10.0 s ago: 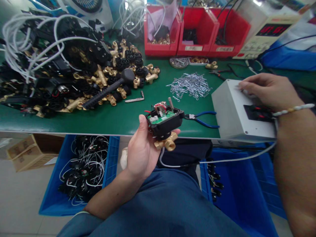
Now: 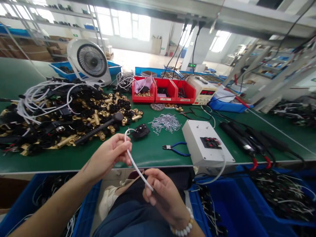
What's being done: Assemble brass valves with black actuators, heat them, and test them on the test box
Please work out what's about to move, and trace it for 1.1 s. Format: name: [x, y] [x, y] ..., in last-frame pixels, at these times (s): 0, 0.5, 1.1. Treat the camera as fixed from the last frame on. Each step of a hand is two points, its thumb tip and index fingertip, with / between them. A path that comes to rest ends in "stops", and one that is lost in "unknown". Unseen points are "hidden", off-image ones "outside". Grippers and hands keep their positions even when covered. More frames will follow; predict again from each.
left hand: [134, 142]/[129, 144] [167, 192]/[169, 182] [160, 182]/[160, 176]
right hand: [155, 182]/[145, 171] [174, 186]/[172, 179] [190, 177]/[191, 182]

